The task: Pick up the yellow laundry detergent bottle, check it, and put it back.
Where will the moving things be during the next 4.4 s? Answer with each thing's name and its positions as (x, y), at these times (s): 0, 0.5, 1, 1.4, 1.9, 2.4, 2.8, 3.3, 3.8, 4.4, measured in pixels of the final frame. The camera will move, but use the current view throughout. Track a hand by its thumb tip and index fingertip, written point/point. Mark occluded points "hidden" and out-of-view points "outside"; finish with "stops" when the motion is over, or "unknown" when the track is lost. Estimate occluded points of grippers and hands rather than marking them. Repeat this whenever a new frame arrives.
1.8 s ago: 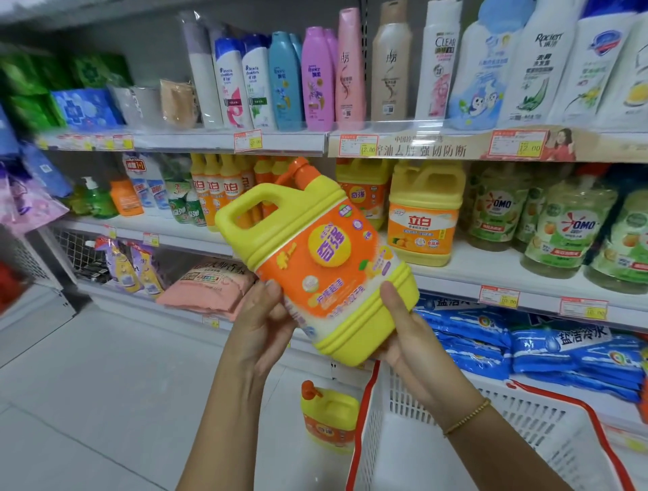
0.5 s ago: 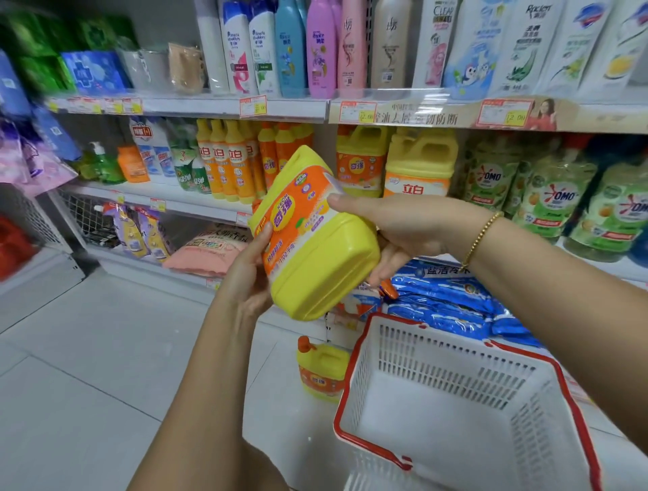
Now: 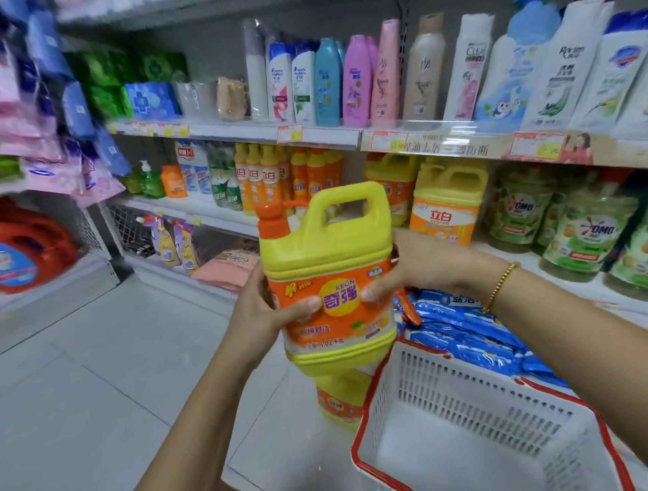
yellow detergent jug with orange pump: (330, 283) (307, 332) (317, 399) (333, 425) (332, 416) stops
yellow detergent jug with orange pump: (393, 180) (393, 180) (393, 180) (393, 180) (393, 180) (387, 188) (377, 190) (363, 203) (360, 188) (406, 236)
left hand: (323, 307)/(299, 260) (300, 339)/(288, 297) (298, 354)/(301, 351) (304, 366)/(296, 369) (339, 251)/(339, 238) (360, 260)/(354, 240) (360, 259)/(355, 239) (354, 224)/(343, 217) (353, 204)/(337, 190) (384, 270)/(360, 218)
right hand: (361, 298)/(346, 262) (323, 305)/(327, 292) (309, 374)/(318, 375) (335, 400)/(337, 397) (362, 246)/(360, 241) (380, 190)/(408, 184) (356, 191)/(388, 183) (357, 216)/(377, 201) (357, 204)/(375, 183) (416, 252)/(414, 199)

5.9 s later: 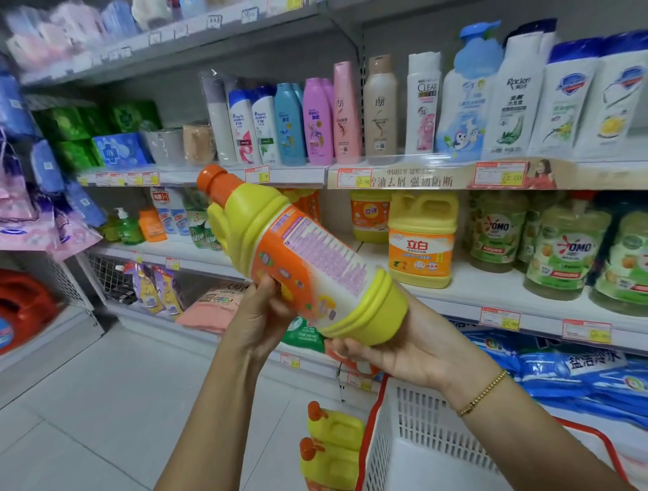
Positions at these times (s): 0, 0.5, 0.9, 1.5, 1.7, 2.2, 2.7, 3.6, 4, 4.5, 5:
yellow detergent jug with orange pump: (309, 263) (328, 251) (330, 250) (338, 289) (337, 297) (312, 317) (269, 390) outside outside stops
left hand: (274, 282)/(298, 263) (295, 268)/(305, 251) (307, 269)/(318, 243) (299, 274)/(317, 272) (297, 283)/(314, 283) (305, 349)/(282, 293) (253, 412)/(254, 366) outside/(292, 479) (295, 415)/(296, 414) (335, 276)/(320, 268) (326, 274)/(317, 275)
right hand: (368, 266)/(320, 302) (380, 280)/(376, 257) (377, 287)/(332, 334) (372, 258)/(353, 278) (363, 257)/(356, 278) (347, 320)/(339, 272) (301, 406)/(311, 384) outside/(319, 487) (321, 443)/(331, 447) unknown

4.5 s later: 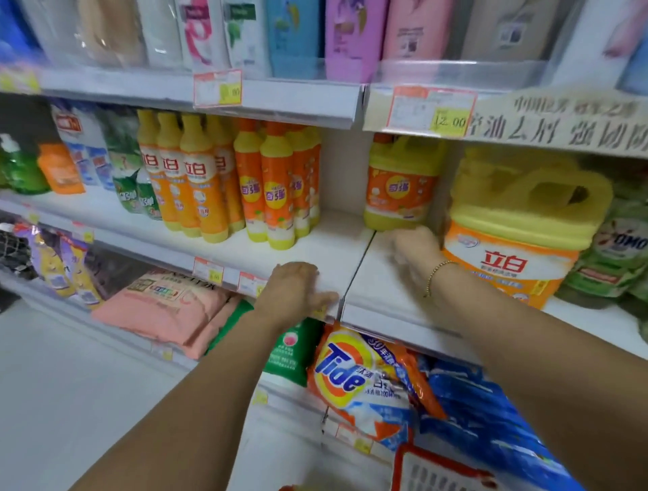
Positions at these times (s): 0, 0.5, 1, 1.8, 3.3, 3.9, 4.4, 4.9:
yellow detergent jug with orange pump: (402, 184) (399, 180) (394, 182) (355, 201) hidden hidden hidden hidden
left hand: (342, 292)/(316, 270) (326, 283)/(309, 279) (324, 287)/(306, 279) (327, 289)/(311, 282) unknown

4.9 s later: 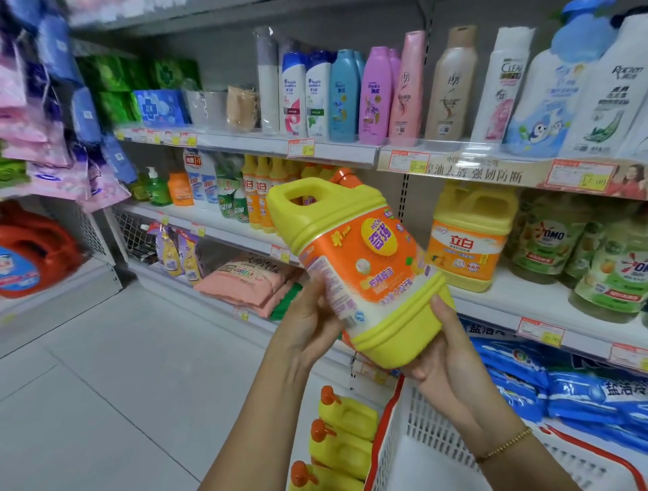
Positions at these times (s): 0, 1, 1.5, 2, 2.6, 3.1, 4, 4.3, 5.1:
yellow detergent jug with orange pump: (362, 268) (381, 320) (379, 302) (382, 259) (381, 222) (383, 212) (412, 205) stops
left hand: (333, 282)/(359, 256) (355, 300)/(364, 300) (379, 333)/(349, 282) (368, 288)/(354, 248) (372, 237)/(360, 213) (392, 237)/(366, 207) (394, 218)/(381, 206) (387, 223)/(386, 233) (340, 460)/(333, 435)
right hand: (431, 295)/(396, 285) (431, 297)/(399, 328) (409, 311)/(403, 251) (395, 288)/(413, 247) (388, 229)/(405, 200) (390, 245)/(405, 224) (399, 289)/(397, 267) (396, 262)/(402, 265) (355, 420)/(356, 402)

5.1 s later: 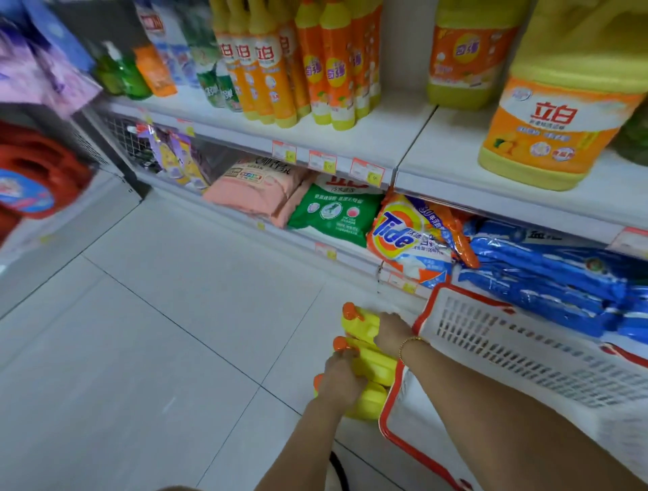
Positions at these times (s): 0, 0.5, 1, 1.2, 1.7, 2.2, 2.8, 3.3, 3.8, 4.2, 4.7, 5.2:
yellow detergent jug with orange pump: (370, 361) (370, 361) (370, 361) (370, 361) (370, 361) (370, 361) (370, 361) (370, 361) (356, 359) (354, 303) (415, 91) (437, 71)
yellow detergent jug with orange pump: (367, 325) (381, 293) (396, 91) (422, 92) (408, 85) (445, 77) (457, 67) (460, 58) (460, 58) (460, 58) (460, 58) hidden
left hand: (362, 377)/(355, 350) (379, 330)/(336, 302) (435, 145)/(363, 89) (453, 117)/(379, 68) (432, 108)/(377, 76) (458, 112)/(401, 63) (440, 103)/(420, 88) (339, 313)/(329, 308) (332, 391)/(322, 370) (382, 322)/(333, 280) (443, 135)/(379, 86) (458, 100)/(405, 63)
right hand: (379, 337)/(381, 317) (374, 262)/(387, 260) (407, 57)/(416, 51) (431, 22)/(440, 17) (423, 39)/(427, 14) (428, 179)/(442, 179) (431, 176)/(445, 176) (406, 245)/(395, 222) (358, 353)/(363, 338) (354, 277)/(365, 263) (423, 85)/(425, 63) (446, 69)/(469, 3)

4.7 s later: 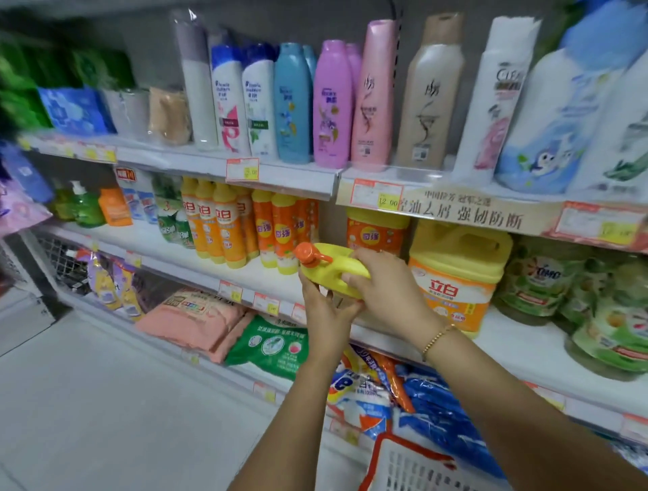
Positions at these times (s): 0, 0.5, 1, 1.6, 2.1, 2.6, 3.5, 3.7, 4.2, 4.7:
yellow detergent jug with orange pump: (339, 275) (357, 253) (375, 251) (375, 237) (375, 237) (375, 237) (375, 237) (375, 237) hidden hidden
yellow detergent jug with orange pump: outside outside outside outside outside outside (355, 264) (363, 267) (369, 261) (380, 265)
left hand: (366, 300)/(314, 258) (376, 269)/(336, 235) (376, 276)/(344, 242) (299, 374)/(300, 373) outside outside (393, 293)/(323, 258) (384, 283)/(316, 240) (385, 275)/(327, 230) (418, 393)/(417, 402)
right hand: (345, 270)/(346, 252) (364, 250)/(374, 213) (389, 358)/(393, 337) (394, 338)/(394, 318) outside outside (364, 260)/(365, 241) (368, 241)/(371, 228) (380, 271)/(387, 217) (514, 419)/(549, 451)

